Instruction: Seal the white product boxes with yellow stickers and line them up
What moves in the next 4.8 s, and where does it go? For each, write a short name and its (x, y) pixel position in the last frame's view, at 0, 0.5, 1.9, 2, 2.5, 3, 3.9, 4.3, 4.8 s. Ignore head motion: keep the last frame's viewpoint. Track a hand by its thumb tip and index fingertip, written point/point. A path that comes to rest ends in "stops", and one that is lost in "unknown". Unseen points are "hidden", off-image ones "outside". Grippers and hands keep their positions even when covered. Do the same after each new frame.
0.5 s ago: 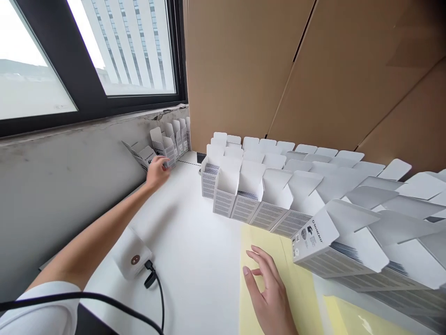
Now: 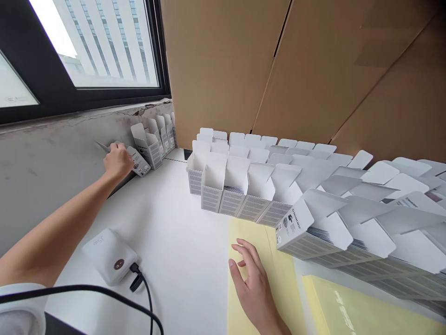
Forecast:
white product box: (137, 162) (150, 189) (189, 251) stops
yellow sticker sheet: (261, 279) (261, 279) (261, 279) (261, 279) (261, 315) (260, 324) outside outside outside
left hand: (132, 156)/(125, 149) (121, 181)/(123, 176) (189, 284)/(190, 277) (201, 319)/(206, 314) outside/(240, 331) outside/(237, 332) outside/(244, 324) outside outside
right hand: (233, 260)/(229, 248) (233, 262)/(227, 253) (253, 286)/(270, 260) (253, 289)/(272, 262) (286, 293)/(283, 298) outside/(284, 326) (256, 333)/(249, 320) outside outside

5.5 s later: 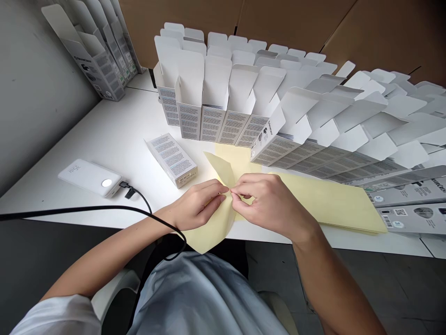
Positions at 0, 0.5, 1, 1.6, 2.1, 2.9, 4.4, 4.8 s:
yellow sticker sheet: (217, 210) (217, 210) (217, 209) (220, 205) (221, 199) stops
left hand: (222, 199)/(228, 196) (221, 199)/(228, 195) (222, 199)/(228, 195) (217, 189)/(216, 178) (217, 191)/(210, 175) (224, 184)/(220, 188) (189, 187)/(185, 171) (189, 179)/(192, 160)
right hand: (239, 192)/(246, 207) (238, 192)/(245, 206) (233, 194)/(233, 199) (240, 177)/(241, 184) (254, 178)/(252, 182) (234, 186)/(232, 186) (209, 185)/(211, 194) (195, 166)/(193, 172)

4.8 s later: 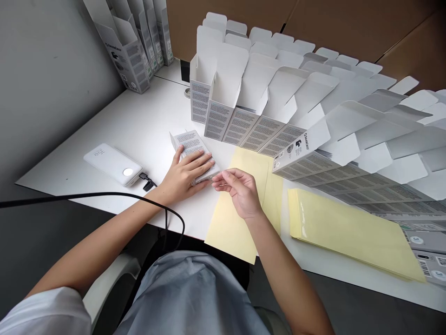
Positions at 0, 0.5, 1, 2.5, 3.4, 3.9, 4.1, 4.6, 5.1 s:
right hand: (223, 172)/(218, 178) (211, 176)/(209, 182) (210, 178)/(209, 182) (208, 176)/(208, 183) (209, 174)/(217, 177) (208, 177)/(210, 170) (204, 180)/(211, 170) (213, 173)/(210, 169) (208, 175)/(213, 168)

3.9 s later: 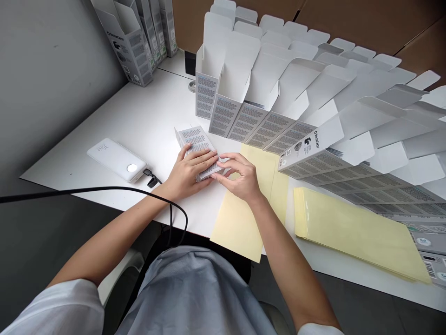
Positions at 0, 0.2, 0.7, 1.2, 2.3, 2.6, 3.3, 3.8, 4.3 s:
left hand: (214, 178)/(219, 157) (213, 178)/(219, 157) (213, 179)/(219, 157) (213, 178)/(218, 155) (212, 177)/(217, 153) (212, 177)/(215, 148) (212, 177)/(213, 145) (212, 178)/(212, 146) (207, 169)/(194, 133)
right hand: (213, 175)/(216, 167) (210, 177)/(216, 167) (219, 170)/(216, 167) (214, 172)/(218, 165) (209, 167)/(218, 164) (207, 169)/(217, 164) (210, 168)/(214, 163) (211, 171)/(214, 164) (211, 162)/(212, 173)

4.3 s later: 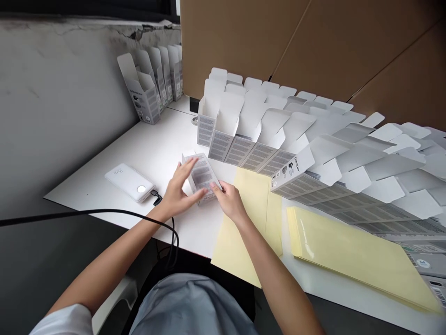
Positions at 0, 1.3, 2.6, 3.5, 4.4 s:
white product box: (202, 176) (207, 125) (206, 130) stops
white product box: (143, 97) (143, 97) (188, 172) (197, 195) (204, 191)
yellow sticker sheet: (242, 225) (242, 225) (242, 225) (242, 225) (275, 224)
left hand: (207, 189)/(197, 160) (197, 142)/(193, 131) (167, 169)/(157, 166) (199, 175)/(186, 175) (237, 205)/(230, 179)
right hand: (210, 183)/(212, 193) (236, 187)/(229, 187) (273, 197)/(265, 194) (253, 210)/(254, 205) (291, 216)/(295, 208)

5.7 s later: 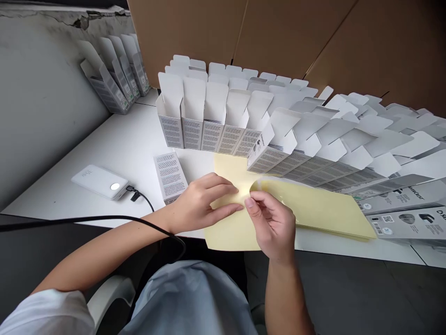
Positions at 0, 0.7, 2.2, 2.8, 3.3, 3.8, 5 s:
yellow sticker sheet: (233, 221) (246, 220) (246, 218) (247, 218) (245, 215) (227, 203) (217, 192)
left hand: (236, 209)/(237, 193) (226, 205)/(232, 208) (224, 205)/(230, 208) (225, 205)/(230, 210) (229, 204)/(232, 205) (206, 172)/(201, 176) (184, 194)/(191, 192)
right hand: (247, 201)/(243, 205) (238, 205)/(238, 216) (236, 204)/(237, 215) (235, 202)/(235, 214) (236, 202)/(234, 211) (248, 192)/(250, 185) (207, 188)/(202, 201)

